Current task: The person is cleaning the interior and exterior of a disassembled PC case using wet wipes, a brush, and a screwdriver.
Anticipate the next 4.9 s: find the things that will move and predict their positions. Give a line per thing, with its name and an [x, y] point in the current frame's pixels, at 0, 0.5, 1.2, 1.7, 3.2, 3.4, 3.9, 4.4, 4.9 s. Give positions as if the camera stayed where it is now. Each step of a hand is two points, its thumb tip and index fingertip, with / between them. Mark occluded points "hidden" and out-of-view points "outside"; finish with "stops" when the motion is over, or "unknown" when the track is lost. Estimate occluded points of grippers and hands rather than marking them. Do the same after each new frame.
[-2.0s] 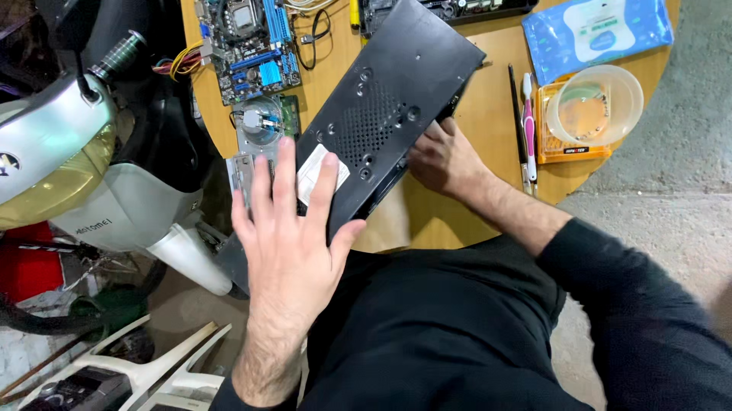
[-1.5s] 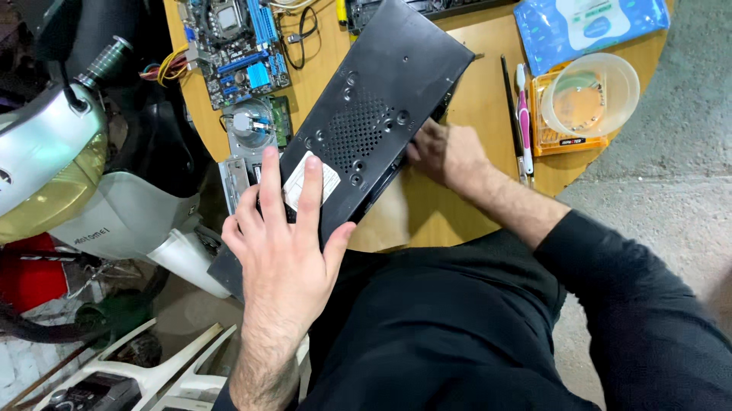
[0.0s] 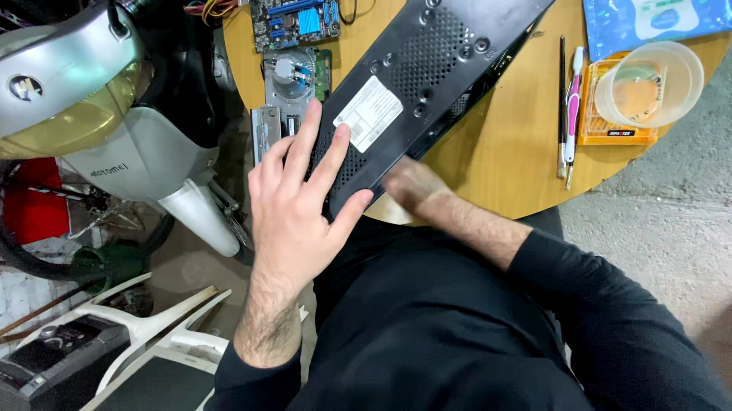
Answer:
black metal PC case: [417, 91] [421, 86] [423, 97] [421, 88] [462, 94] [427, 139] [469, 203] [441, 209] [430, 196]
crumpled dirty wet wipe: hidden hidden [520, 148] hidden outside stops
left hand: [368, 191]/[346, 130] [370, 192]/[349, 128] [380, 202]/[341, 129] [395, 201]/[354, 82] [249, 139]/[284, 95] [225, 135]/[283, 81] [261, 207]/[294, 111] [261, 216]/[286, 122] [264, 131]/[322, 61]
right hand: [382, 179]/[373, 174] [368, 213]/[357, 209] [523, 145]/[512, 142] [593, 18]/outside [566, 217]/[637, 84] [562, 244]/[632, 138] [602, 284]/[647, 197] [593, 330]/[625, 237] [554, 185]/[522, 185]

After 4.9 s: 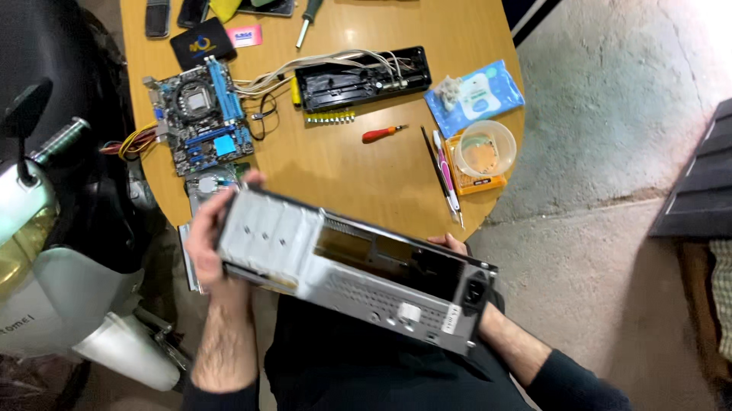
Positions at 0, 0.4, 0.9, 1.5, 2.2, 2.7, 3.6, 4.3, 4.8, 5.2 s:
black metal PC case: [355, 272] [319, 239] [320, 225] [317, 225] [317, 220] [318, 220] [322, 229] stops
thin black paintbrush: [437, 171] [437, 171] [437, 171] [432, 176] [550, 313] [542, 275] [560, 278] [559, 295] [577, 316] [574, 283]
left hand: [198, 261]/[239, 192] [187, 170]/[184, 141] [398, 331]/[376, 274] [419, 363]/[374, 270] [413, 340]/[387, 278] [451, 359]/[407, 213] [458, 355]/[404, 216] [463, 354]/[405, 216] stops
right hand: [450, 235]/[429, 241] [403, 278]/[412, 250] [430, 240]/[418, 213] [431, 196]/[443, 194] [549, 303]/[576, 316] [491, 266]/[536, 265] [485, 270]/[535, 274] [500, 290]/[552, 300] [515, 302]/[551, 323] [516, 264]/[561, 281]

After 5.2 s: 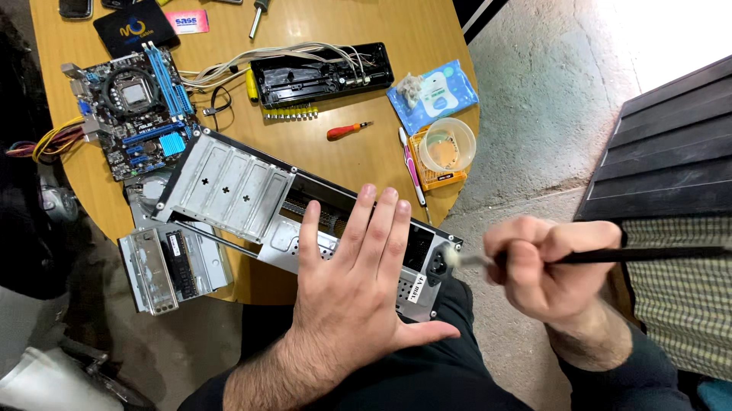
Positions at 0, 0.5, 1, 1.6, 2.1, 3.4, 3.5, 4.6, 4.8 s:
black metal PC case: [309, 224] [309, 225] [310, 224] [308, 222] [295, 202] [295, 199] stops
thin black paintbrush: [589, 257] [580, 257] [574, 253] [590, 250] [370, 191] hidden hidden hidden hidden
small red-orange screwdriver: [347, 130] [347, 130] [347, 130] [347, 130] [347, 130] [457, 286] [449, 294] [442, 302] [441, 305]
left hand: [462, 336]/[402, 203] [461, 336]/[400, 203] [462, 334]/[401, 203] [441, 325]/[401, 204] [367, 340]/[386, 227] [417, 313]/[388, 234] stops
right hand: [518, 245]/[557, 259] [514, 241]/[553, 254] [508, 246]/[546, 254] [543, 262]/[565, 256] [367, 219]/[379, 209] [427, 288]/[465, 278] [424, 299]/[484, 281] [445, 350]/[478, 296] [437, 330]/[472, 302]

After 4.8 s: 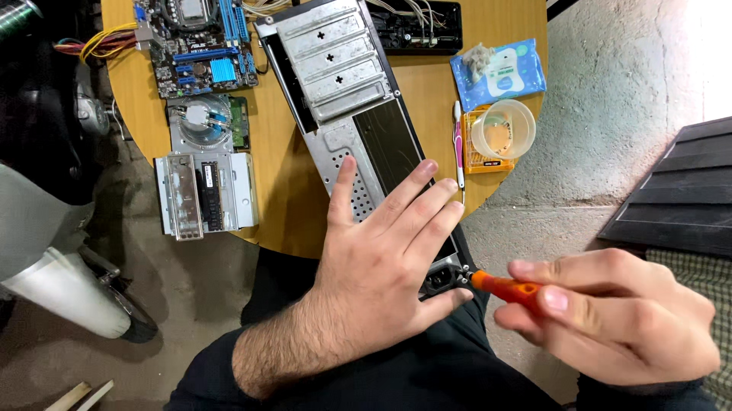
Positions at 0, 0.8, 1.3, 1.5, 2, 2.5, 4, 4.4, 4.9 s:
black metal PC case: [366, 146] [364, 145] [363, 145] [364, 146] [364, 144] [365, 146] [368, 148] [381, 153] [373, 154]
small red-orange screwdriver: [511, 291] [511, 284] [516, 284] [506, 282] [508, 285] [502, 289] [544, 286] [667, 288] [518, 254]
left hand: [471, 297]/[458, 204] [469, 296]/[456, 204] [470, 299]/[456, 206] [479, 297]/[456, 205] [478, 296]/[457, 206] [476, 291]/[458, 210] [457, 274]/[476, 261] [491, 277]/[488, 276] [486, 271]/[487, 274]
right hand: [492, 315]/[546, 295] [506, 337]/[540, 285] [498, 299]/[550, 260] [542, 295]/[528, 285] [488, 303]/[521, 278] [534, 289]/[514, 271] [507, 280]/[558, 266] [658, 293]/[687, 257] [491, 247]/[490, 235]

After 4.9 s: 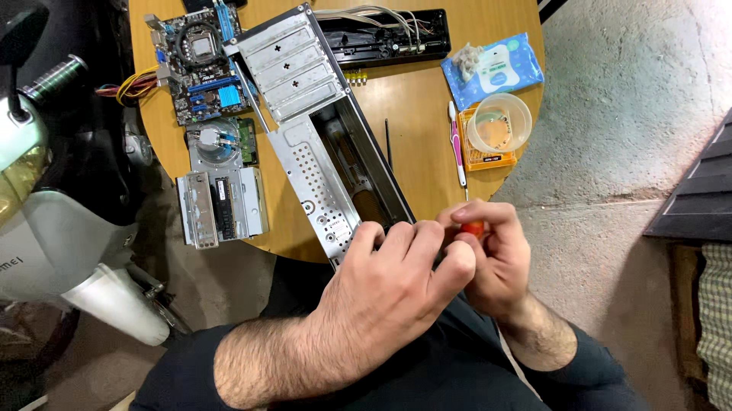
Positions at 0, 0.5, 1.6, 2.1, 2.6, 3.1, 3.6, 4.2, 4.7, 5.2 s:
small red-orange screwdriver: [472, 231] [472, 246] hidden hidden hidden hidden hidden [450, 253] [428, 254] [470, 143]
left hand: [449, 252]/[449, 253] [436, 254]/[440, 251] [430, 255]/[456, 266] [421, 258]/[440, 262] [428, 258]/[440, 254] [426, 258]/[441, 257] [417, 263]/[439, 252] [395, 226]/[385, 212] [366, 221]/[333, 196] [377, 267]/[361, 229]
right hand: [464, 232]/[462, 220] [439, 265]/[459, 242] [429, 260]/[454, 248] [429, 260]/[452, 257] [427, 265]/[448, 255] [425, 265]/[446, 256] [423, 264]/[444, 259] [402, 256]/[417, 239] [377, 234]/[387, 227] [443, 140]/[446, 136]

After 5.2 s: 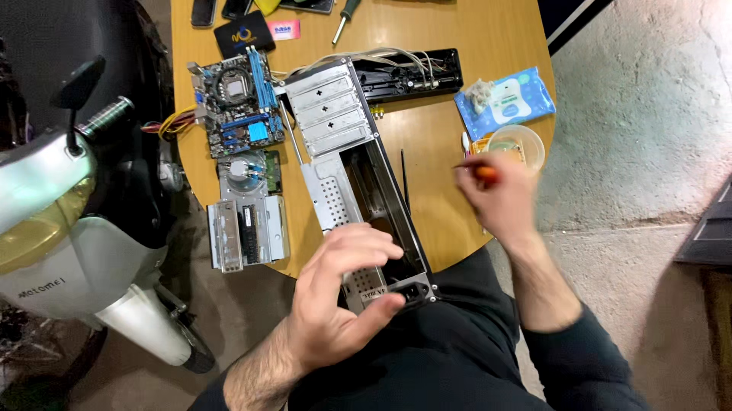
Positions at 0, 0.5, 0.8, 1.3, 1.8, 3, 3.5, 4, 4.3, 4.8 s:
black metal PC case: [355, 183] [347, 192] [347, 191] [350, 188] [348, 188] [346, 189] stops
small red-orange screwdriver: [485, 174] [449, 182] [463, 175] [440, 305] [426, 318] [412, 321] [402, 317] [390, 308] [393, 306] [384, 307]
left hand: [398, 298]/[383, 261] [389, 338]/[364, 281] [388, 329]/[364, 277] [398, 316]/[368, 268] [401, 316]/[372, 268] [401, 315]/[374, 266] [399, 316]/[377, 270] [398, 318]/[380, 270] [400, 315]/[387, 270] [390, 311]/[365, 285]
right hand: [459, 171]/[461, 168] [441, 184]/[450, 186] [451, 175]/[456, 180] [423, 331]/[421, 301] [403, 332]/[382, 293] [401, 351]/[408, 317] [409, 323]/[402, 319] [393, 343]/[395, 319] [397, 326]/[397, 307] [414, 313]/[391, 305]

